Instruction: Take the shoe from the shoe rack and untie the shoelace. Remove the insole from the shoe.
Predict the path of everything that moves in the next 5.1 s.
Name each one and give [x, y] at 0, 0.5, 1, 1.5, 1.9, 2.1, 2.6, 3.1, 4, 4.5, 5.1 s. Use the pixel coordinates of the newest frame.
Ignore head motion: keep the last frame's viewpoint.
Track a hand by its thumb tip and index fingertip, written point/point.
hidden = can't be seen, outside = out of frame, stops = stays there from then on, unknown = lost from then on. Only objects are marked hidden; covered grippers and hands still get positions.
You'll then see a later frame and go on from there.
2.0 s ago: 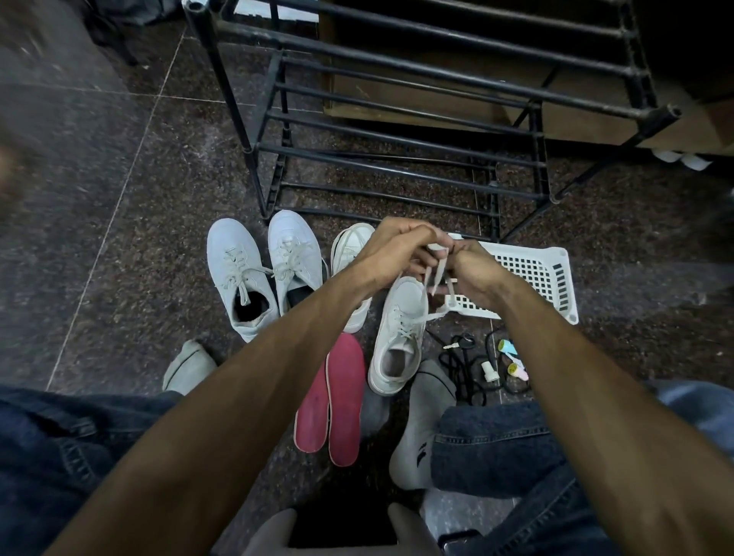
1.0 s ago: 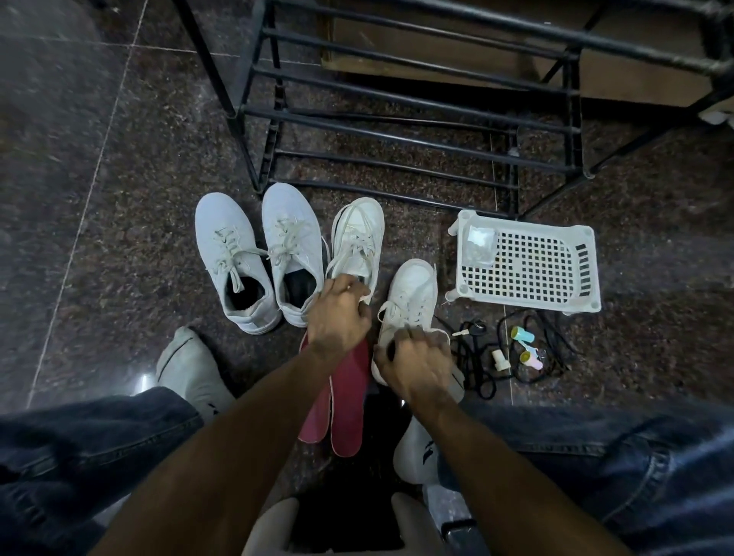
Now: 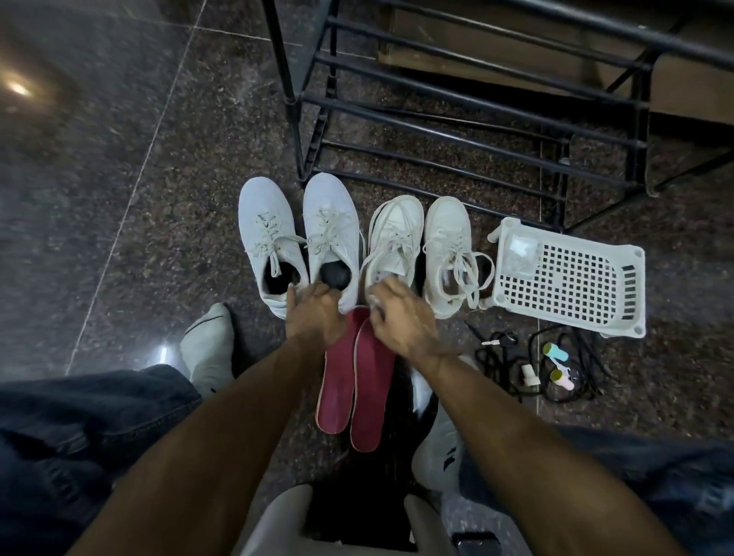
white sneaker (left foot): [272, 245] [272, 245] [272, 245] [270, 246] [274, 252] [277, 253] [278, 251] [281, 260] [281, 261] [275, 268] [280, 260]
pink insole (left foot): [338, 376] [320, 381] [337, 375] [294, 364] stops
pink insole (right foot): [372, 386] [366, 382] [377, 391] [328, 393] stops
left hand: [342, 309]/[339, 293] [323, 317]/[333, 292] [316, 318]/[332, 294] [309, 322]/[323, 301] [261, 285]/[264, 272] [256, 250]/[254, 249] [271, 280]/[271, 281] [275, 268]/[272, 268] [276, 280]/[272, 272] [236, 203]/[240, 210] [277, 261]/[266, 271]
right hand: [375, 305]/[369, 290] [351, 397]/[334, 361] [360, 422]/[343, 386] [327, 326]/[323, 290] [329, 317]/[324, 319] [322, 307]/[321, 303] [292, 347]/[273, 303] [290, 363]/[270, 317] [296, 361]/[272, 315] stops

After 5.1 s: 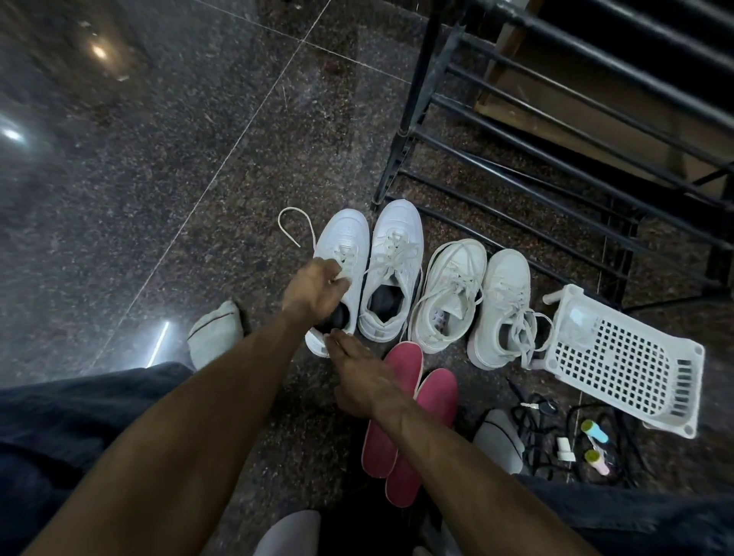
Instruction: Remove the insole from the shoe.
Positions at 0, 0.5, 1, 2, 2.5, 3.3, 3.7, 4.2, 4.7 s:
black insole (left foot): [336, 319] [336, 319] [336, 319] [336, 319] [336, 319] [319, 295] [324, 298] [318, 298] [324, 302]
left hand: [347, 278]/[333, 285] [338, 266]/[329, 248] [337, 217]/[337, 222] [300, 294]/[287, 288] [317, 314]/[322, 314] [304, 315]/[321, 309] stops
right hand: [344, 382]/[329, 329] [344, 382]/[327, 329] [343, 381]/[328, 328] [348, 323]/[356, 309] [333, 320]/[343, 318] [328, 321]/[331, 322] [321, 318]/[340, 315] [318, 319]/[322, 325] [333, 319]/[335, 323]

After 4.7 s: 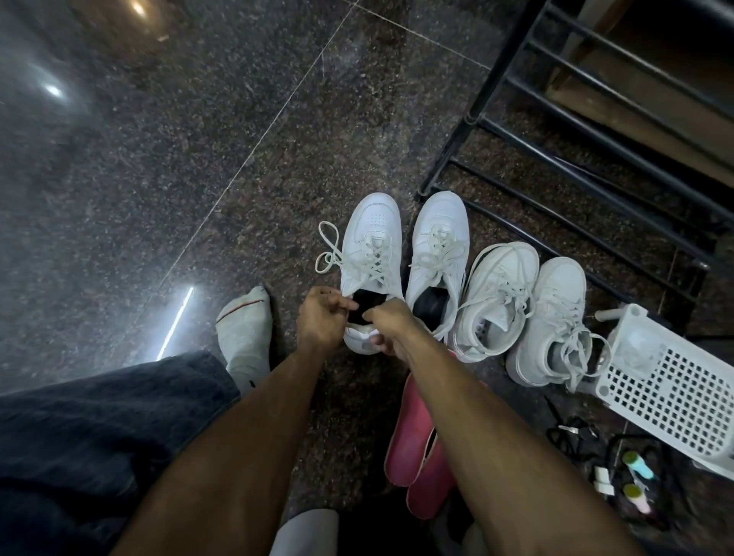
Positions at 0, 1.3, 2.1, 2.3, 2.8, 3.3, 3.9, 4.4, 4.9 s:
white sneaker (left foot): [372, 268] [382, 265] [383, 264] [379, 264] [372, 223] stops
black insole (left foot): [366, 306] [365, 347] [377, 406] [390, 433] [361, 379] [371, 393] stops
left hand: [340, 308]/[357, 305] [344, 325]/[349, 326] [362, 313]/[349, 330] [344, 295]/[342, 305] [330, 283]/[332, 286] [408, 275]/[413, 275] [454, 231]/[457, 234] [454, 269]/[437, 247] [411, 279]/[411, 270]
right hand: [368, 318]/[368, 322] [381, 353]/[386, 358] [378, 402]/[372, 391] [397, 454]/[391, 446] [374, 421]/[370, 397] [425, 339]/[426, 328] [430, 344]/[425, 334] [429, 321]/[425, 315] [456, 306]/[448, 305]

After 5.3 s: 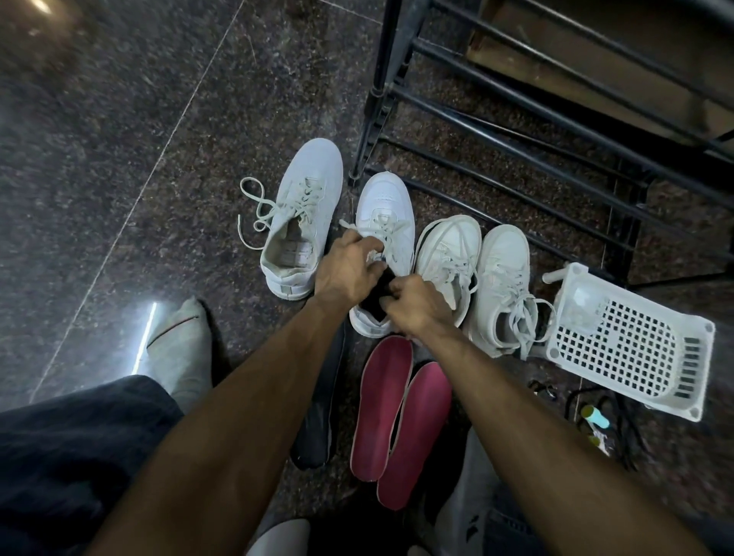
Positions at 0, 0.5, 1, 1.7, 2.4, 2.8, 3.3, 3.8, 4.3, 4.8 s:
left hand: [379, 261]/[379, 245] [382, 236]/[384, 239] [374, 146]/[371, 118] [373, 266]/[363, 250] [343, 269]/[328, 263] [356, 267]/[340, 274] [357, 265]/[340, 274] [358, 266]/[342, 276] [367, 270]/[366, 239] [375, 245]/[367, 237]
right hand: [384, 299]/[381, 300] [377, 309]/[379, 304] [379, 306]/[378, 288] [383, 285]/[381, 284] [404, 293]/[403, 290] [383, 297]/[379, 302] [360, 299]/[359, 299] [383, 304]/[384, 302] [376, 296]/[386, 251] [374, 291]/[372, 299]

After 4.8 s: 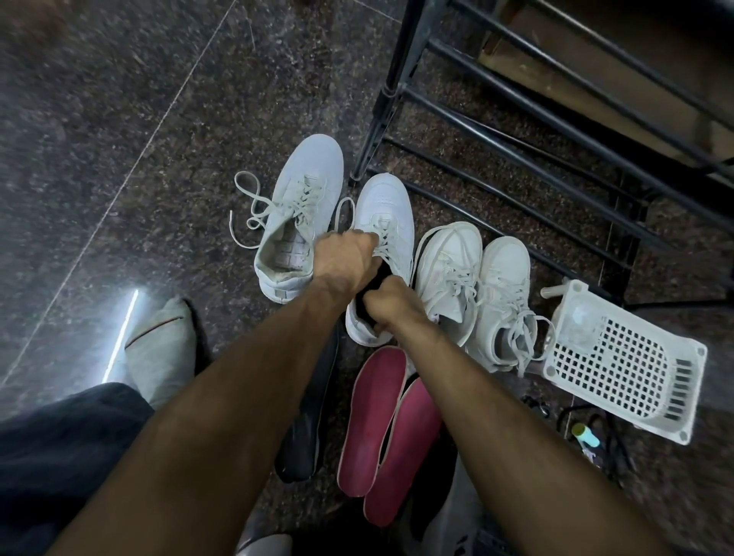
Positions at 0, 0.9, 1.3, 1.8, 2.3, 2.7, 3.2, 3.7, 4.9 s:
black insole (right foot): [369, 292] [370, 299] [370, 300] [370, 303] [371, 301] [381, 291] [383, 301] [387, 303] [298, 404]
left hand: [375, 251]/[367, 241] [379, 256]/[376, 240] [384, 258]/[380, 243] [380, 258]/[379, 243] [383, 259]/[379, 244] [382, 258]/[379, 242] [378, 276]/[372, 258] [384, 267]/[369, 262] [281, 407]/[280, 402]
right hand: [372, 300]/[369, 308] [366, 285]/[355, 288] [364, 280]/[355, 283] [364, 280]/[353, 286] [364, 278]/[356, 287] [375, 292]/[377, 300] [390, 289]/[391, 287] [404, 302]/[417, 303] [341, 455]/[333, 465]

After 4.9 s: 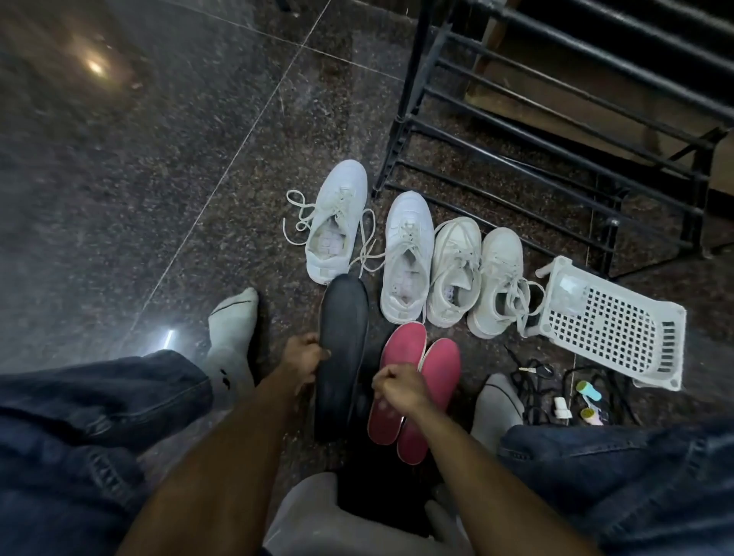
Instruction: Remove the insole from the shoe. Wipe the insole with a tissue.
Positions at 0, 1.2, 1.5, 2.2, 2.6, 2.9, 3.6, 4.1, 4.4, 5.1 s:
black insole (left foot): hidden [310, 371] [306, 370] [306, 341] stops
black insole (right foot): [341, 355] [369, 367] [359, 355] [357, 370] stops
white tissue: [570, 296] [570, 296] [570, 296] [570, 296] [567, 289] [577, 299] [422, 344] [432, 339] [430, 345] [428, 352]
left hand: [329, 356]/[329, 348] [290, 359]/[284, 354] [300, 343]/[282, 341] [443, 317]/[453, 278] [433, 321]/[451, 280] [440, 318]/[448, 286] [421, 327]/[418, 334] [418, 343]/[418, 335] [426, 333]/[422, 334] [428, 346]/[428, 337]
right hand: [378, 387]/[372, 389] [382, 378]/[388, 383] [375, 367]/[379, 352] [577, 305]/[567, 305] [574, 299]/[568, 298] [590, 290]/[589, 281] [421, 335]/[421, 339] [448, 333]/[446, 335] [440, 334]/[432, 334] [432, 345]/[430, 349]

